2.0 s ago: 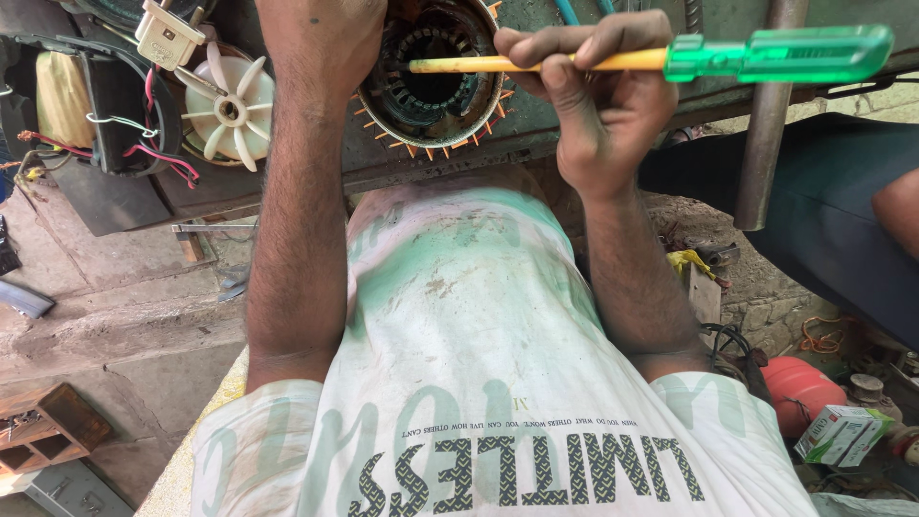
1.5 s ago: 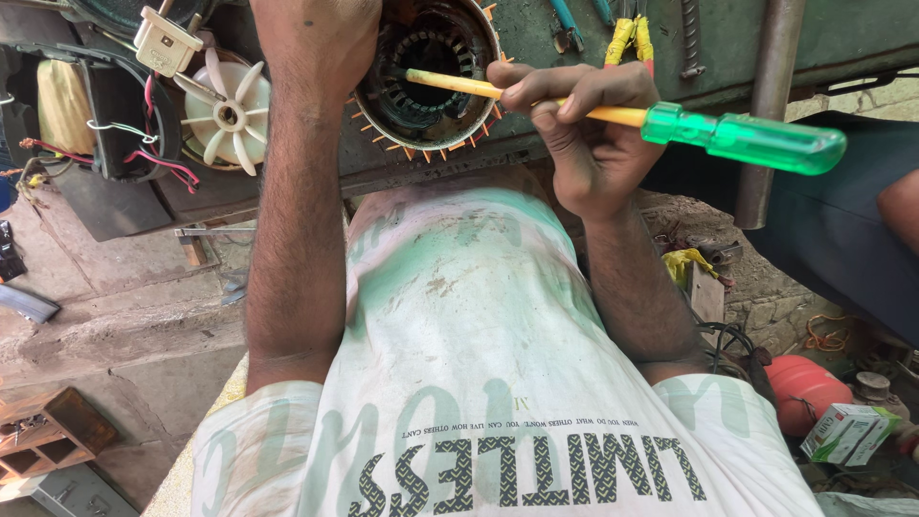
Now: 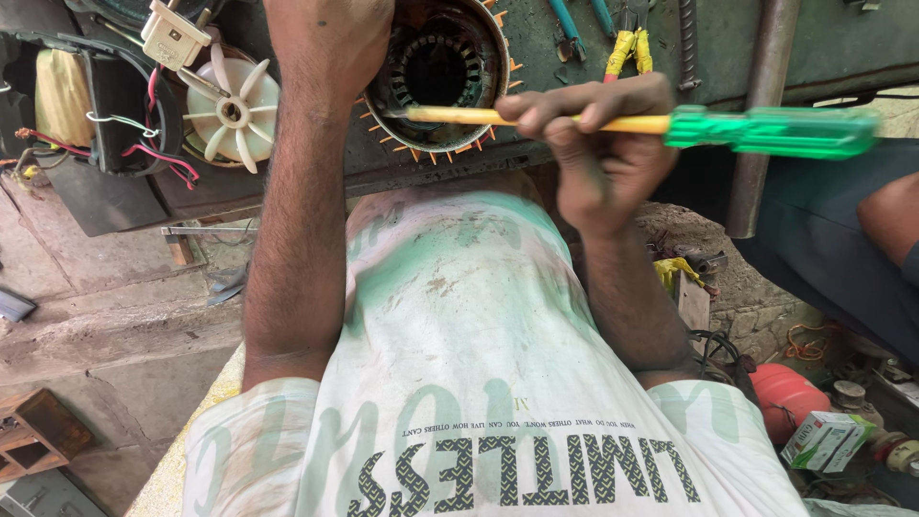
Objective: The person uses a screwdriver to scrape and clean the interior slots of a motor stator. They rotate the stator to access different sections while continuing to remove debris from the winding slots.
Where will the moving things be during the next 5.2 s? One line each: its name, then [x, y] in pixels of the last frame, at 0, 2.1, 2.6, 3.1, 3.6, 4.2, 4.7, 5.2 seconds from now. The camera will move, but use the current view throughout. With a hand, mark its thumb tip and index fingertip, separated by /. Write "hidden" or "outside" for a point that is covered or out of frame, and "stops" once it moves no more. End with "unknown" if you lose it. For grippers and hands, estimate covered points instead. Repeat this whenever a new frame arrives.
screwdriver with green handle and yellow shaft: [639, 125] [577, 202] [597, 171] [564, 155] [588, 139] [697, 74] [699, 100] [702, 109]
motor stator in orange finned housing: hidden hidden hidden hidden [465, 27] [474, 23] [452, 26] [445, 20]
right hand: [562, 118]/[597, 109] [533, 194]/[537, 186] [553, 157]/[567, 147] [512, 125]/[517, 115] [521, 105]/[520, 91] [614, 37]/[626, 20] [637, 62]/[648, 49] [639, 70]/[652, 57]

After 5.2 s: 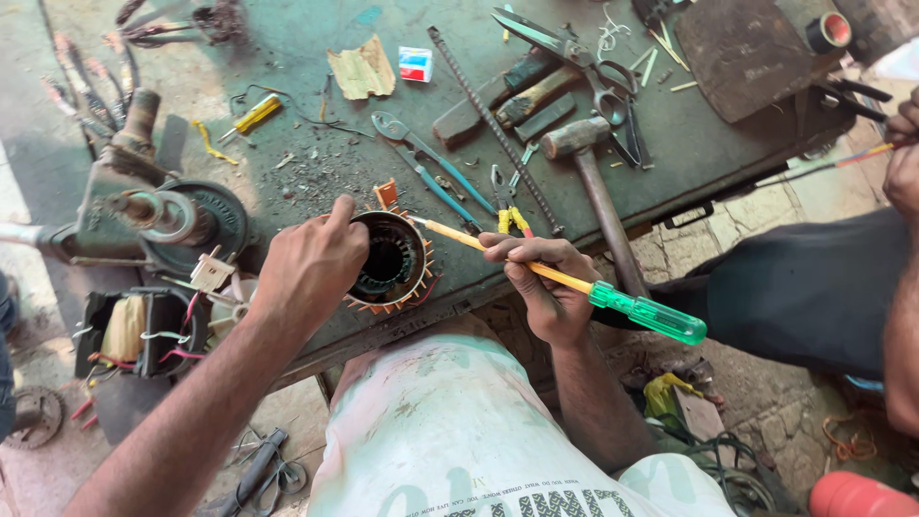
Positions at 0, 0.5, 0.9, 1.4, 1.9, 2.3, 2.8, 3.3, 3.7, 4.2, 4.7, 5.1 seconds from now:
screwdriver with green handle and yellow shaft: [560, 279] [562, 281] [566, 285] [586, 287] [570, 255] [544, 226] [441, 133] [530, 177] [550, 171] [482, 125] [466, 113] [412, 150]
motor stator in orange finned housing: [386, 260] [383, 255] [387, 257] [386, 258] [406, 258] [409, 257] stops
left hand: [340, 252]/[339, 247] [335, 251]/[335, 246] [340, 238]/[338, 230] [299, 201]/[270, 181] [382, 232]/[374, 205] [379, 225]/[374, 197] [385, 219]/[380, 196] [390, 220]/[383, 199] [377, 214]/[380, 199] [388, 214]/[385, 195] stops
right hand: [512, 265]/[516, 256] [515, 269]/[520, 258] [518, 271]/[523, 261] [539, 275]/[552, 257] [507, 248]/[535, 225] [477, 225]/[498, 201] [413, 150]/[419, 138] [466, 186]/[496, 167] [487, 195]/[524, 172] [436, 170]/[459, 145] [428, 159]/[437, 131] [404, 167]/[402, 151]

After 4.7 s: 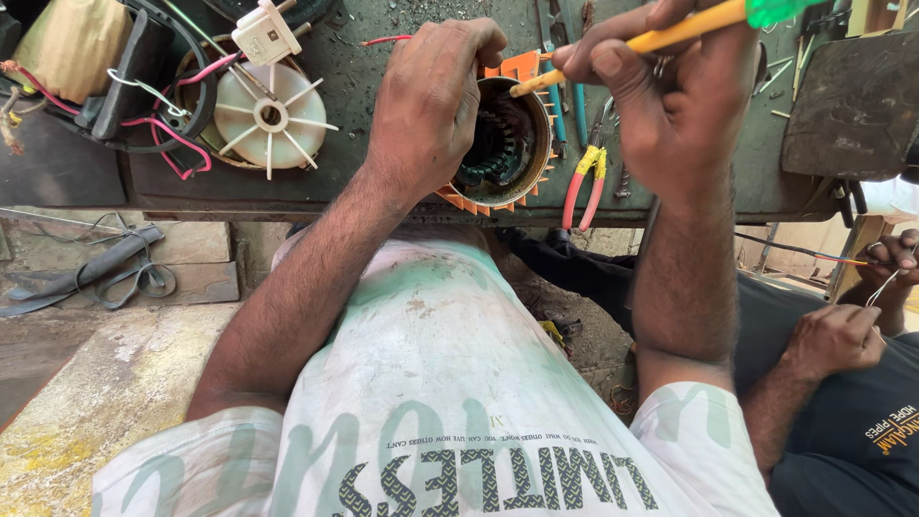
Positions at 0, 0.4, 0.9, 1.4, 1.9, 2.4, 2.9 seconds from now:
screwdriver with green handle and yellow shaft: [714, 19] [605, 17] [646, 28] [542, 59] [719, 190] [717, 253] [690, 267]
motor stator in orange finned housing: [491, 142] [490, 142] [491, 143] [489, 144] [486, 146] [463, 134] [442, 128]
left hand: [474, 66]/[496, 45] [475, 66]/[492, 45] [473, 69]/[492, 50] [473, 69]/[490, 52] [467, 68]/[484, 57] [441, 100]/[451, 97] [415, 93]/[415, 80]
right hand: [612, 42]/[653, 14] [576, 31]/[592, 9] [596, 49]/[608, 20] [579, 14]/[565, 28] [640, 164]/[685, 162] [677, 227]/[707, 230] [647, 244]/[675, 244]

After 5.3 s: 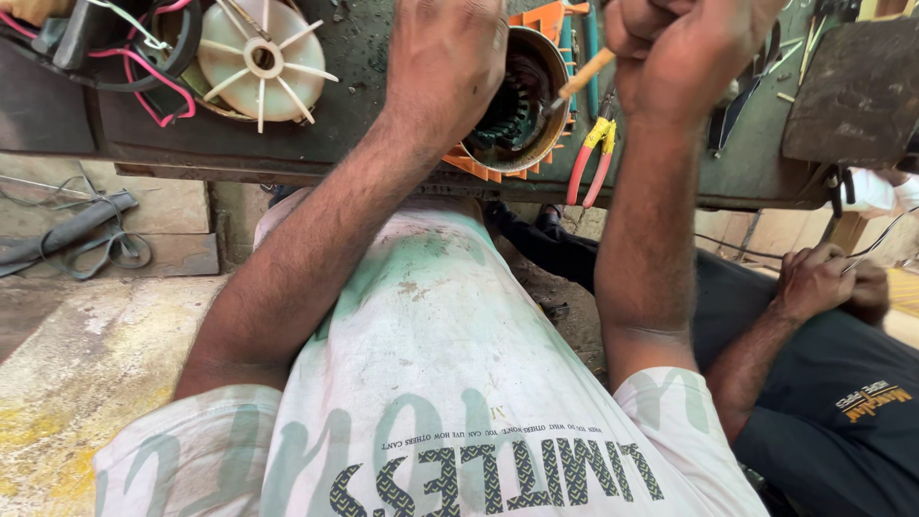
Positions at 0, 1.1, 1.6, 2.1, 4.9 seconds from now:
screwdriver with green handle and yellow shaft: [596, 65] hidden hidden [624, 105] [552, 214]
motor stator in orange finned housing: [508, 101] hidden hidden [495, 93] [490, 98]

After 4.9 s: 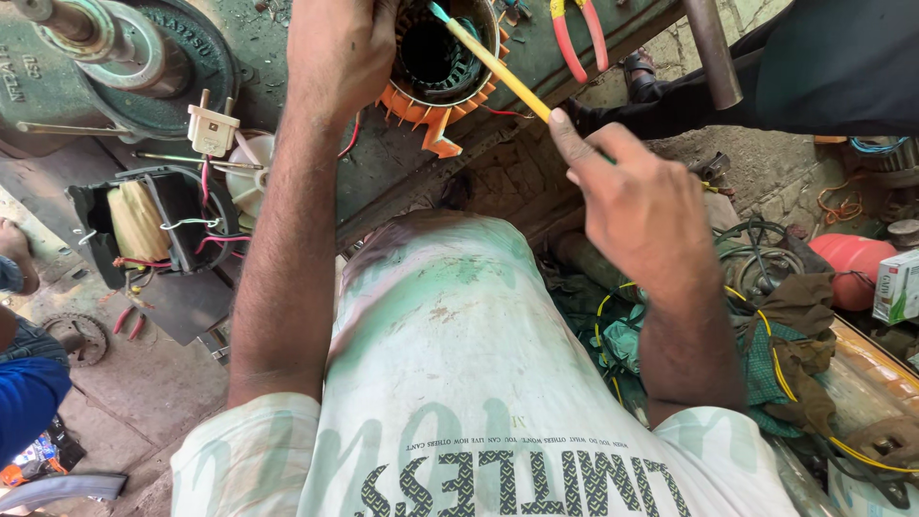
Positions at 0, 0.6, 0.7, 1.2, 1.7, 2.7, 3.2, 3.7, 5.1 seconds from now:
screwdriver with green handle and yellow shaft: [543, 111] [548, 118] [550, 112] [533, 110] [554, 113] [559, 123] [558, 121] [554, 127] [552, 136]
motor stator in orange finned housing: [438, 55] [430, 58] [431, 56] [429, 50] [429, 37] stops
right hand: [577, 175]/[553, 120] [577, 177]/[561, 122] [580, 175]/[562, 119] [546, 171]/[545, 113] [560, 169]/[564, 114] [567, 173]/[569, 116] [563, 174]/[568, 118] [557, 178]/[563, 125] [560, 186]/[563, 130]

